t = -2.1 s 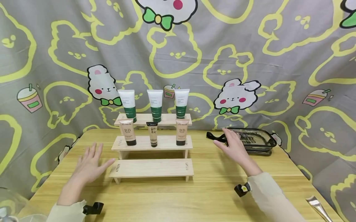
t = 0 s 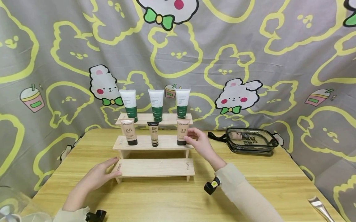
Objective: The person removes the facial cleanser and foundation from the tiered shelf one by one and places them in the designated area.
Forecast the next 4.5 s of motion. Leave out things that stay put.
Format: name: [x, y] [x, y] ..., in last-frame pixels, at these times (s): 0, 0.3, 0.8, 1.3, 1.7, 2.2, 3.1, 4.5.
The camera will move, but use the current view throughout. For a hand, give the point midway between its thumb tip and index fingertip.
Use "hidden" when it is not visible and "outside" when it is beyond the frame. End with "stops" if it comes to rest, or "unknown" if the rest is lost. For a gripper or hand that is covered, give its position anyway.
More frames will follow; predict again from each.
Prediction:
pink BB cream tube with black cap: [182, 132] [183, 132] [198, 135] [210, 152] [212, 163] [211, 167] [212, 168] [210, 166]
right hand: [185, 135] [186, 135] [200, 140] [213, 156] [215, 167] [213, 170] [216, 171] [187, 137]

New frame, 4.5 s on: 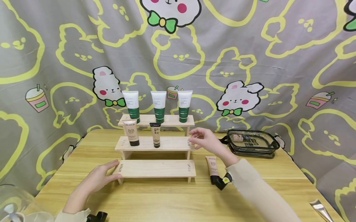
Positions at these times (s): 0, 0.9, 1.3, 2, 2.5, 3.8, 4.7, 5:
slim beige and black foundation tube: [156, 135] [156, 135] [156, 135] [158, 136] [168, 142] [226, 161] [234, 170] [234, 171]
right hand: [189, 138] [159, 134] [156, 135] [158, 137] [169, 143] [228, 161] [235, 169] [235, 169]

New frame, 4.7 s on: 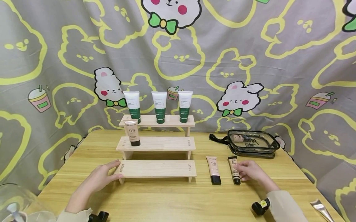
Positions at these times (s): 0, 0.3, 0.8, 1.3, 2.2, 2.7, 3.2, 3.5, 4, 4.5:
right hand: [236, 169] [236, 169] [237, 168] [239, 169] [231, 149] [202, 138] [171, 130] [155, 127] [138, 133] [134, 134]

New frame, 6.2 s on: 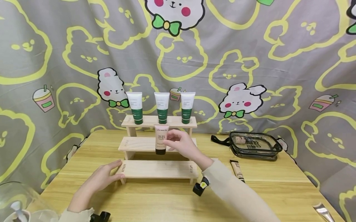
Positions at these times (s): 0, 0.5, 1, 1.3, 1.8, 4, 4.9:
pink BB cream tube with black cap: [161, 139] [186, 142] [209, 142] [226, 143] [253, 152] [264, 175] [265, 172]
right hand: [163, 141] [188, 143] [212, 145] [229, 144] [257, 154] [271, 175] [234, 118]

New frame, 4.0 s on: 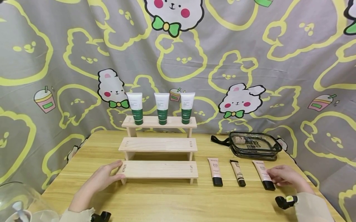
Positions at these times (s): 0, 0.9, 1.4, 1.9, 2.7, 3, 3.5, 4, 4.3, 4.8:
white and green facial cleanser tube: [187, 108] [187, 108] [187, 108] [187, 108] [188, 108] [188, 109] [193, 109] [206, 124] [213, 140] [219, 175]
right hand: [271, 174] [234, 118] [206, 99] [195, 93] [193, 95] [194, 96] [202, 97] [216, 111] [220, 126] [224, 160]

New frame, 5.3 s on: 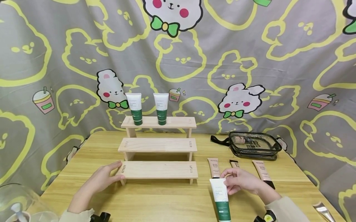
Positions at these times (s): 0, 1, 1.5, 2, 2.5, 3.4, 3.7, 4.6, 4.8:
white and green facial cleanser tube: [221, 200] [223, 210] stops
right hand: [224, 184] [226, 200] [228, 200] [228, 199] [228, 175] [199, 112] [188, 105] [163, 97] [163, 98]

